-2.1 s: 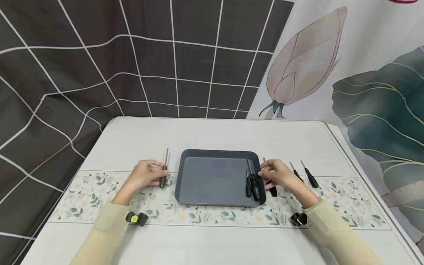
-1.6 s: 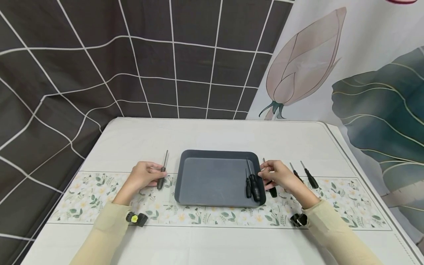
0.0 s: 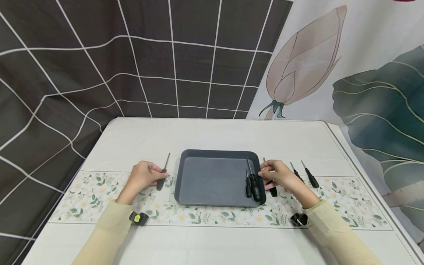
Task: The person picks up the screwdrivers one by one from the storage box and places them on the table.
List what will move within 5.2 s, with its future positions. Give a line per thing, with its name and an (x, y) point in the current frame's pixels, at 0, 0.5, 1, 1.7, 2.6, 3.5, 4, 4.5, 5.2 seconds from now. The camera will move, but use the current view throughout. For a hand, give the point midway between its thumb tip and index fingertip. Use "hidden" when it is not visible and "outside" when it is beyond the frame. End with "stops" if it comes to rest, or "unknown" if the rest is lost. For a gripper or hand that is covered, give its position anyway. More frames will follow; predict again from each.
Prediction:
left hand: (166, 175) (165, 175) (162, 174) (168, 169) (186, 170) (208, 172) (219, 173) (229, 175) (239, 177)

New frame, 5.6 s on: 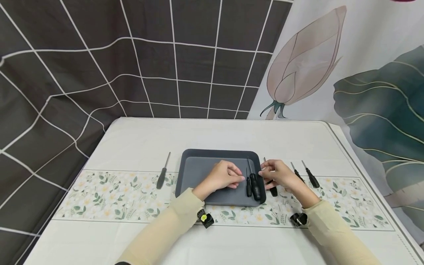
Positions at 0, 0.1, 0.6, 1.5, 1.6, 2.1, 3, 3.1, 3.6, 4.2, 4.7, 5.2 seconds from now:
left hand: (246, 178) (248, 178) (252, 181) (256, 182) (256, 183) (254, 184) (252, 183) (251, 182) (251, 181) (250, 182) (248, 185) (247, 184)

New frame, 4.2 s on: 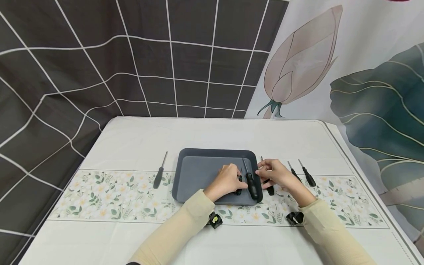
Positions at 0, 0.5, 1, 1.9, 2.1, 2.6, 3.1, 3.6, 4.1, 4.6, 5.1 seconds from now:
small black-handled screwdriver: (239, 181) (238, 181) (238, 180) (239, 178) (239, 177) (238, 175) (238, 174) (235, 172) (232, 172) (229, 171) (223, 169)
left hand: (247, 181) (245, 184) (244, 183) (245, 179) (245, 178) (243, 176) (243, 175) (239, 172) (236, 172) (233, 171) (227, 169)

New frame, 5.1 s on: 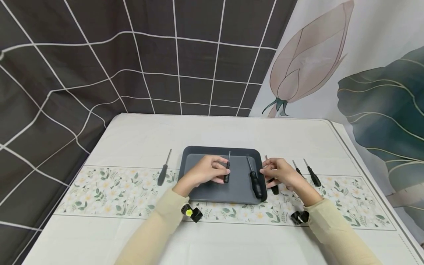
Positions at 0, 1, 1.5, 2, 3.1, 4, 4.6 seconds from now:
small black-handled screwdriver: (227, 168) (220, 165) (219, 165) (213, 164) (201, 163) (189, 163) (180, 163)
left hand: (232, 167) (224, 165) (222, 165) (217, 164) (204, 163) (192, 163) (182, 162)

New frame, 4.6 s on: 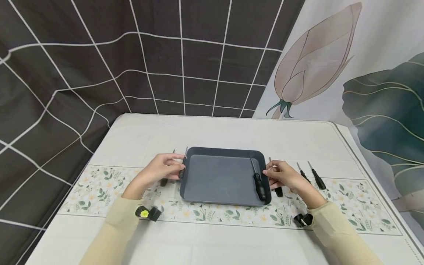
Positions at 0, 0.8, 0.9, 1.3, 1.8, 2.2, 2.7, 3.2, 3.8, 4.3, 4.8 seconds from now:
small black-handled screwdriver: (184, 163) (168, 161) (166, 161) (162, 163) (160, 162) (157, 163) (154, 163) stops
left hand: (186, 163) (170, 160) (168, 161) (164, 162) (162, 162) (159, 163) (157, 164) stops

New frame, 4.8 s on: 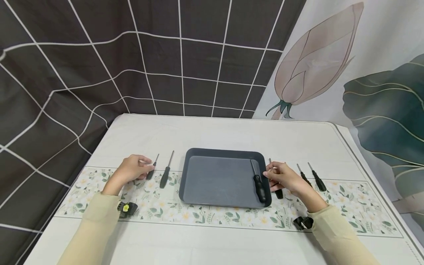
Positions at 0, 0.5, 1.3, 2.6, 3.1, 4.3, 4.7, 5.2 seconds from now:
left hand: (154, 166) (160, 160) (174, 162) (211, 173) (222, 176) (240, 179) (247, 180) (254, 181)

